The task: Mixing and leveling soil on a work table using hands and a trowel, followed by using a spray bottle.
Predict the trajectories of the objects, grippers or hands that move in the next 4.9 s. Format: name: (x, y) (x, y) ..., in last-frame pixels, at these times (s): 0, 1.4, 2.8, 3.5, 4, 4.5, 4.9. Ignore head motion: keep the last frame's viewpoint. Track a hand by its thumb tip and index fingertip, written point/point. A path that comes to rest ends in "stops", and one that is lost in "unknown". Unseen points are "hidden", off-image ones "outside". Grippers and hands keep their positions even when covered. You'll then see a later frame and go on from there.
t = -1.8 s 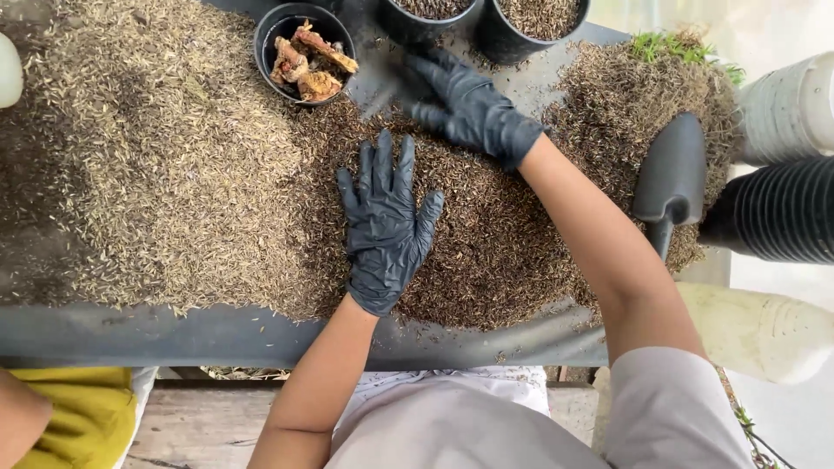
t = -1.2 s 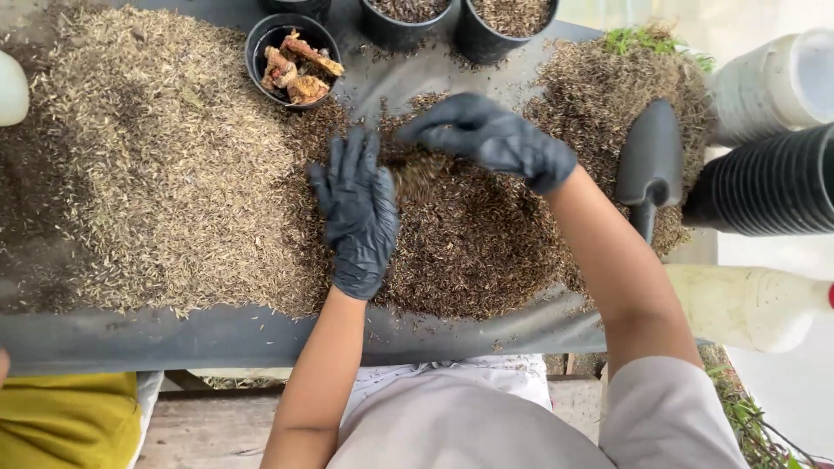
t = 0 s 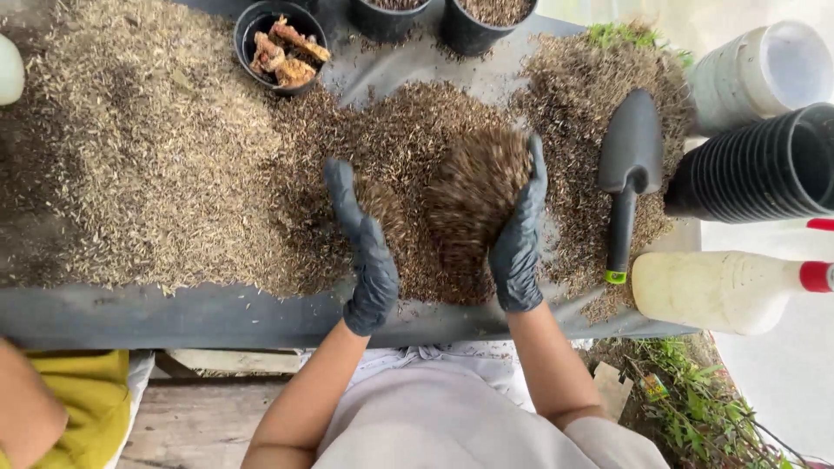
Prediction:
pile of dark soil and husk mix: (430, 195) (436, 181) (441, 179) (437, 181) (438, 178) (431, 174) (427, 177)
left hand: (361, 222)/(329, 168) (411, 255)/(368, 156) (430, 229)/(400, 131) (418, 155)/(401, 85) (450, 106)/(435, 84) (408, 211)/(369, 127) (416, 240)/(394, 151)
right hand: (541, 190)/(539, 144) (492, 225)/(508, 155) (455, 227)/(495, 138) (493, 129)/(491, 93) (440, 94)/(454, 59) (489, 215)/(502, 137) (440, 259)/(469, 171)

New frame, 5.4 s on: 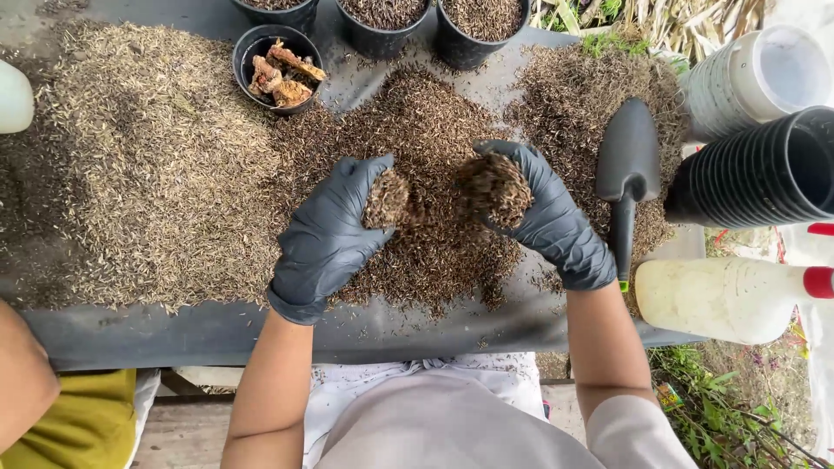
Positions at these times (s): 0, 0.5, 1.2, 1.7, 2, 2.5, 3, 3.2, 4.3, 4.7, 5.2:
left hand: (388, 230)/(394, 159) (410, 207)/(399, 158) (392, 181)/(392, 151) (397, 180)/(374, 132) (384, 177)/(352, 127) (375, 177)/(364, 143) (385, 182)/(379, 143) (387, 180)/(374, 148) (396, 181)/(371, 143) (386, 189)/(377, 159) (374, 182)/(371, 140)
right hand: (480, 210)/(485, 144) (451, 192)/(435, 168) (460, 119)/(453, 104) (392, 94)/(383, 67) (397, 131)/(383, 113) (388, 209)/(375, 177) (433, 192)/(427, 167) (444, 199)/(439, 171) (497, 195)/(494, 173) (521, 158)/(514, 146) (399, 186)/(391, 165)

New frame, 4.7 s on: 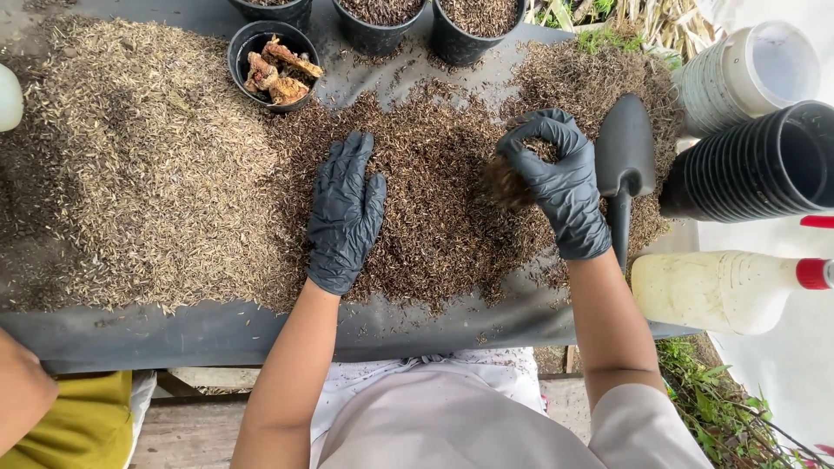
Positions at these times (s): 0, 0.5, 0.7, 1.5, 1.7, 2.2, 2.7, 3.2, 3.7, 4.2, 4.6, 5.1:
left hand: (380, 181)/(371, 151) (369, 173)/(366, 130) (341, 159)/(334, 122) (367, 173)/(355, 134) (375, 186)/(374, 143) (415, 199)/(400, 144) unknown
right hand: (516, 147)/(508, 135) (394, 175)/(385, 155) (358, 218)/(355, 162) (390, 189)/(398, 169) (434, 192)/(437, 174) (455, 186)/(455, 146) (466, 154)/(474, 148) (395, 210)/(396, 165) (403, 202)/(421, 179) (424, 178)/(437, 161) (406, 198)/(411, 184) (471, 208)/(483, 154)

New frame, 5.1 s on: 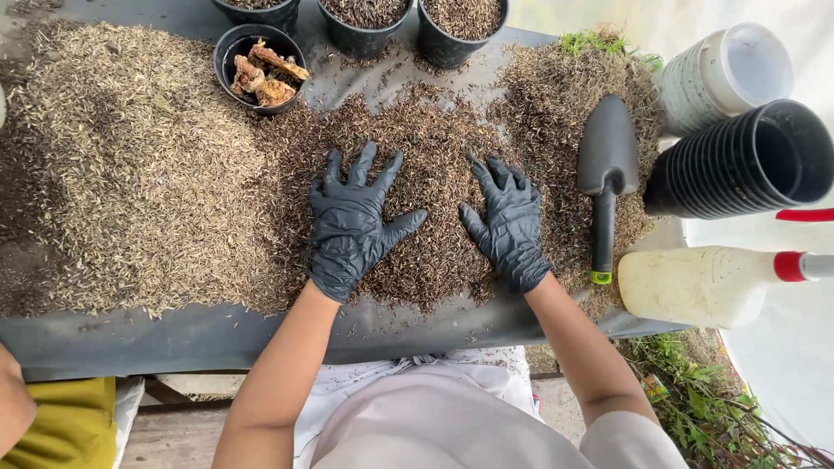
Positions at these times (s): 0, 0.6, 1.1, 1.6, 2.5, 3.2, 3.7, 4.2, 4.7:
left hand: (424, 218)/(403, 154) (408, 189)/(383, 173) (405, 196)/(372, 169) (426, 176)/(411, 136) (422, 148)/(411, 145) (346, 153)/(388, 139) (415, 187)/(402, 131) (420, 199)/(415, 163) (417, 177)/(405, 175)
right hand: (461, 210)/(472, 156) (459, 192)/(478, 182) (491, 159)/(493, 152) (456, 164)/(433, 141) (431, 157)/(431, 162) (473, 149)/(450, 163) (480, 158)/(468, 153) (432, 189)/(428, 161) (432, 176)/(439, 161)

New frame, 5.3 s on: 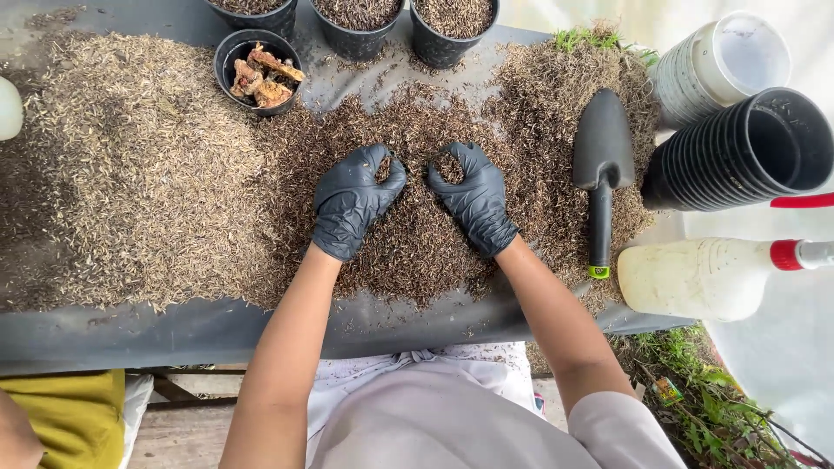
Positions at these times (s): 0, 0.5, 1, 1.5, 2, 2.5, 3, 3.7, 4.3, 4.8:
white spray bottle with red trigger: (708, 278) (708, 278) (708, 278) (708, 278) (708, 278) (708, 278) (708, 278) (708, 278) (689, 350) (701, 334)
pile of dark soil and husk mix: (410, 198) (401, 196) (406, 190) (382, 205) (398, 194) (395, 193) (379, 196) stops
left hand: (399, 167)/(389, 162) (401, 173)/(387, 156) (424, 185)/(404, 152) (505, 197)/(429, 96) (437, 180)/(400, 127) (438, 176)/(404, 126) (540, 240)/(520, 170) (622, 283)/(653, 242) (684, 359)/(671, 329) (733, 368)/(741, 340)
right hand: (425, 166)/(435, 149) (432, 165)/(433, 150) (440, 180)/(438, 147) (439, 166)/(435, 149) (437, 179)/(429, 152) (438, 184)/(433, 149) (423, 183)/(431, 157) (412, 193)/(413, 160) (403, 198)/(402, 152) (416, 240)/(391, 206)

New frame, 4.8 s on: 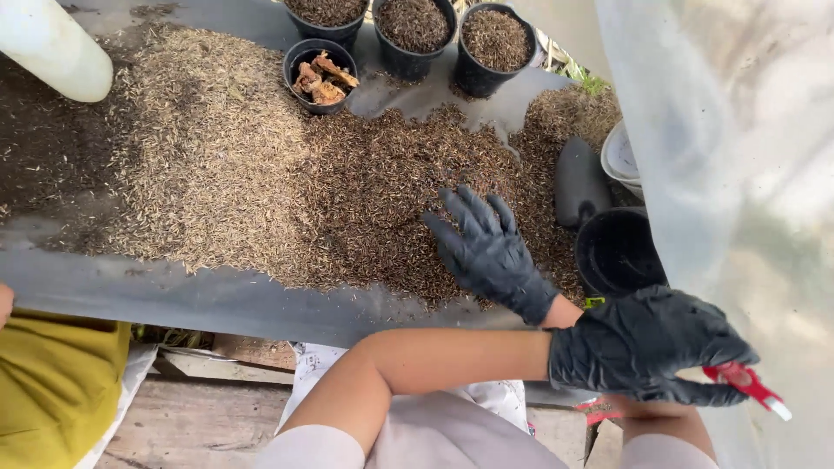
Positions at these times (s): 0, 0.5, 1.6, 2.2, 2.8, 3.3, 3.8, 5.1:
white spray bottle with red trigger: (704, 365) (705, 336) (701, 332) (747, 337) (755, 327) (755, 330) (747, 338) hidden
stack of black plastic pots: (620, 251) (620, 251) (620, 251) (620, 251) (620, 251) (620, 251) (620, 251) (738, 210)
stack of white plastic pots: (623, 159) (623, 159) (679, 157) (708, 161) (712, 158) (723, 157) stops
left hand: (733, 397)/(742, 371) (741, 305)/(777, 304) (719, 329)/(757, 305) (755, 340)/(809, 306) (737, 346)/(792, 276) (712, 326)/(791, 285) (729, 347)/(761, 288) (763, 263)/(773, 256)
right hand: (443, 247)/(428, 212) (598, 424)/(580, 378) (696, 232)/(678, 175) (693, 190)/(718, 173) (697, 191)/(716, 151) (792, 175)/(762, 148) unknown

